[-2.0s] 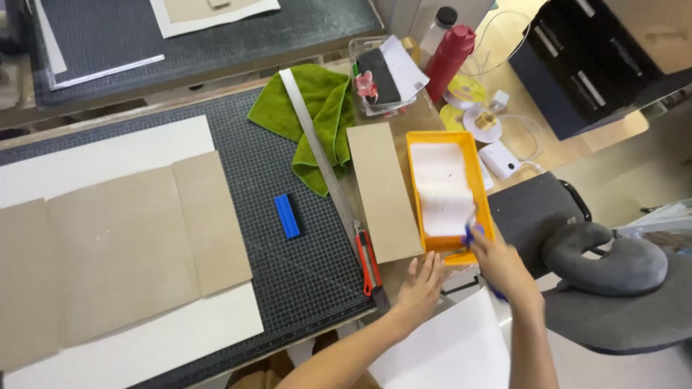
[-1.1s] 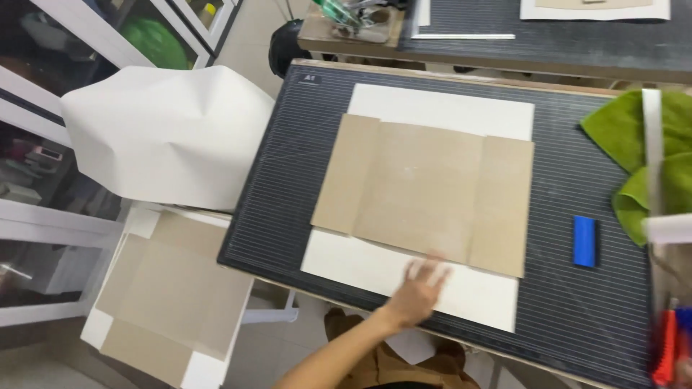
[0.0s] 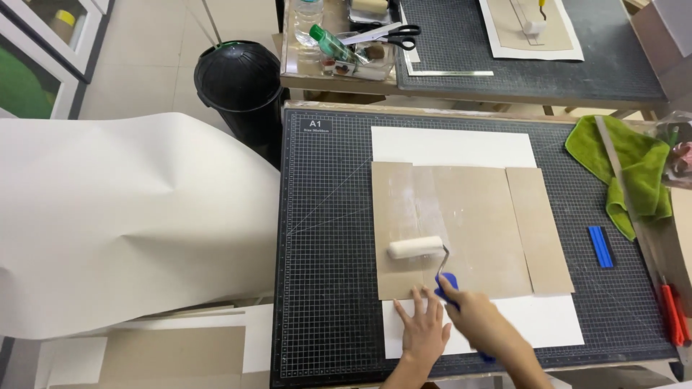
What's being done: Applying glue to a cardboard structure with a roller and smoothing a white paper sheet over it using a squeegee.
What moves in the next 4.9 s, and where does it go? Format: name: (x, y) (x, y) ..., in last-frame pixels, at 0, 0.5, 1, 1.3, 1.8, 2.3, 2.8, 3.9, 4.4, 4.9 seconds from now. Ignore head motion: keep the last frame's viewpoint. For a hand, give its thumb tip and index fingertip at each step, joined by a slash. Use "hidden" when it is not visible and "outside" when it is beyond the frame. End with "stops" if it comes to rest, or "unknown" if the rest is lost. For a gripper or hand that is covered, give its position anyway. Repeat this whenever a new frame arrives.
glue roller with blue handle: (441, 270) (419, 220) (410, 202) (413, 200) (430, 344) (428, 331) (461, 290) (498, 275) (600, 292) (541, 200)
left hand: (448, 323)/(434, 297) (452, 328)/(435, 296) (449, 332)/(434, 301) (441, 329)/(432, 299) (411, 226)/(427, 220) (415, 224)/(425, 223) (416, 224)/(426, 221) (415, 228)/(434, 222) (418, 230)/(439, 221) (414, 240)/(426, 222)
right hand: (443, 289)/(434, 266) (419, 244)/(415, 221) (413, 226)/(408, 204) (413, 230)/(412, 206) outside/(429, 354) (427, 381)/(427, 340) (495, 307)/(470, 296) (531, 285)/(505, 278) (642, 327)/(614, 294) (542, 225)/(533, 210)

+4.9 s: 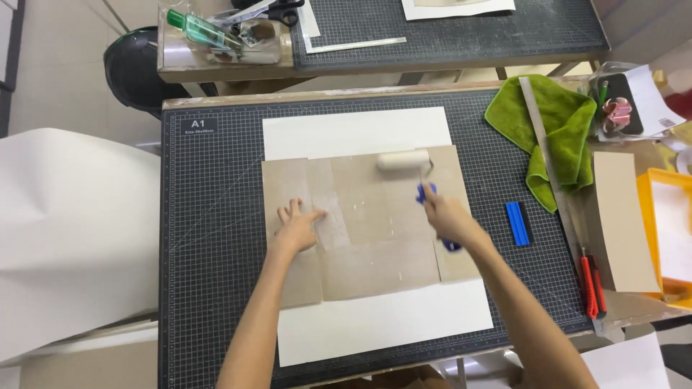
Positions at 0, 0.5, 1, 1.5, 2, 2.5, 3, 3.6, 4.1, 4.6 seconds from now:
glue roller with blue handle: (423, 184) (422, 245) (406, 285) (385, 299) (361, 256) (362, 288) (296, 195) (280, 208) (283, 197) (286, 223)
left hand: (305, 236)/(323, 214) (307, 236)/(323, 214) (302, 232)/(326, 212) (310, 233)/(321, 209) (298, 227)/(304, 198) (295, 305)/(319, 274) (327, 323)/(333, 296) (329, 321)/(335, 293) (324, 325)/(331, 293) (292, 347)/(299, 314)
right hand: (421, 211)/(420, 194) (422, 276)/(415, 253) (408, 311)/(404, 282) (385, 315)/(383, 290) (360, 294)/(360, 261) (370, 327)/(371, 291) (293, 218)/(298, 199) (276, 227)/(283, 206) (279, 222)/(288, 198) (284, 259)/(290, 229)

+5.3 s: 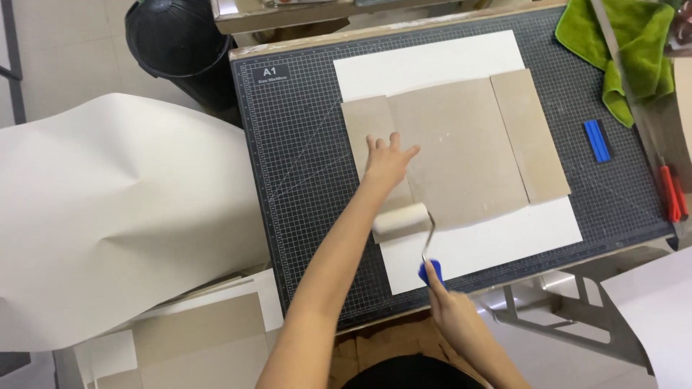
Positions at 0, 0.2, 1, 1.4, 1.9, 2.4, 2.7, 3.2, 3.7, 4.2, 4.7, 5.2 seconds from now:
glue roller with blue handle: (425, 256) (429, 266) (463, 265) (444, 189) (410, 101) (416, 189) (431, 263) (505, 247) (463, 103) (501, 203) (517, 145) (527, 148)
left hand: (394, 163)/(415, 150) (407, 168)/(416, 157) (411, 159)/(411, 159) (404, 164)/(399, 147) (423, 240)/(429, 221) (397, 260)/(409, 237) (398, 184)/(412, 167) (405, 172)/(410, 171) (413, 189)/(411, 164) (407, 187)/(410, 163) (403, 194)/(408, 166) (408, 201)/(406, 165)
right hand: (433, 298)/(428, 260) (432, 300)/(429, 264) (469, 310)/(462, 274) (448, 219)/(438, 198) (410, 126)/(403, 110) (417, 226)/(407, 197) (440, 304)/(431, 269) (516, 279)/(502, 252) (466, 121)/(458, 109) (510, 232)/(499, 206) (522, 168)/(510, 152) (534, 178)/(523, 157)

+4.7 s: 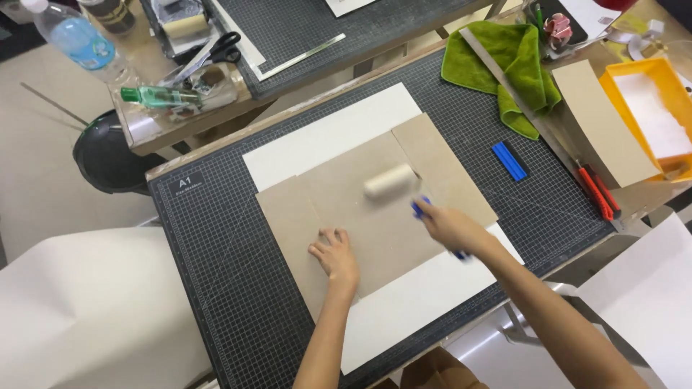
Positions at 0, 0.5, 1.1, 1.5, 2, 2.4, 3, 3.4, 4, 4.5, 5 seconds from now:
glue roller with blue handle: (416, 199) (431, 197) (496, 210) (445, 130) (458, 145) (464, 153) (458, 147) (478, 191) (509, 240) (514, 254) (512, 251)
left hand: (338, 262)/(337, 233) (343, 268)/(334, 232) (349, 271)/(332, 232) (349, 270)/(333, 231) (347, 269)/(334, 231) (349, 270)/(335, 232) (339, 267)/(333, 233) (341, 270)/(333, 233) (348, 273)/(329, 231) stops
right hand: (425, 222)/(415, 206) (444, 225)/(431, 205) (505, 226)/(491, 213) (455, 143)/(442, 133) (464, 155)/(452, 145) (467, 161)/(456, 148) (466, 162)/(454, 149) (490, 219)/(477, 200) (522, 271)/(512, 243) (526, 283)/(517, 253) (525, 285)/(518, 256)

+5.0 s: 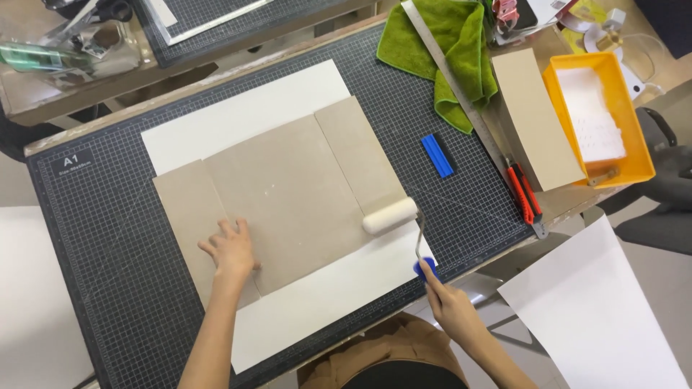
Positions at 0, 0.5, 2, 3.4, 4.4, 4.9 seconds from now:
glue roller with blue handle: (419, 256) (404, 217) (428, 267) (355, 233) (597, 176) (597, 176)
left hand: (260, 267)/(238, 222) (257, 269)/(239, 226) (258, 268)/(239, 223) (215, 235)/(243, 230) (287, 237)/(292, 214) (322, 228)/(333, 203)
right hand: (427, 293)/(423, 263) (414, 252)/(406, 229) (465, 298)/(447, 264) (397, 224)/(370, 226) (525, 171)/(522, 170) (380, 150)/(382, 150)

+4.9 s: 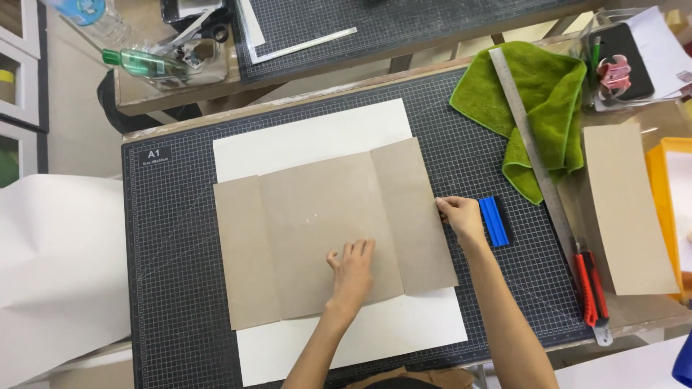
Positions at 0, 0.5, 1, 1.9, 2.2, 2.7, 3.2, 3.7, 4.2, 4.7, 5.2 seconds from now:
narrow cardboard strip: (413, 215) (436, 198) (443, 227) (419, 212) (411, 213) (410, 214) (408, 213) (409, 212) (408, 211) (414, 216) (417, 219)
left hand: (357, 268)/(373, 245) (396, 278)/(418, 248) (351, 277)/(364, 211) (364, 214)/(366, 170) (366, 215)/(368, 169) (368, 215)/(373, 172) (367, 213)/(374, 170) (364, 213)/(374, 170) (364, 213)/(374, 169) (377, 198)/(385, 168) (408, 215)/(412, 149)
right hand: (435, 200)/(437, 199) (459, 205)/(455, 209) (499, 276)/(500, 219) (413, 286)/(439, 254) (402, 289)/(429, 258) (400, 289)/(426, 258) (399, 287)/(426, 256) (407, 284)/(428, 256) (407, 283)/(426, 256) (405, 285)/(424, 256) (406, 286)/(407, 255)

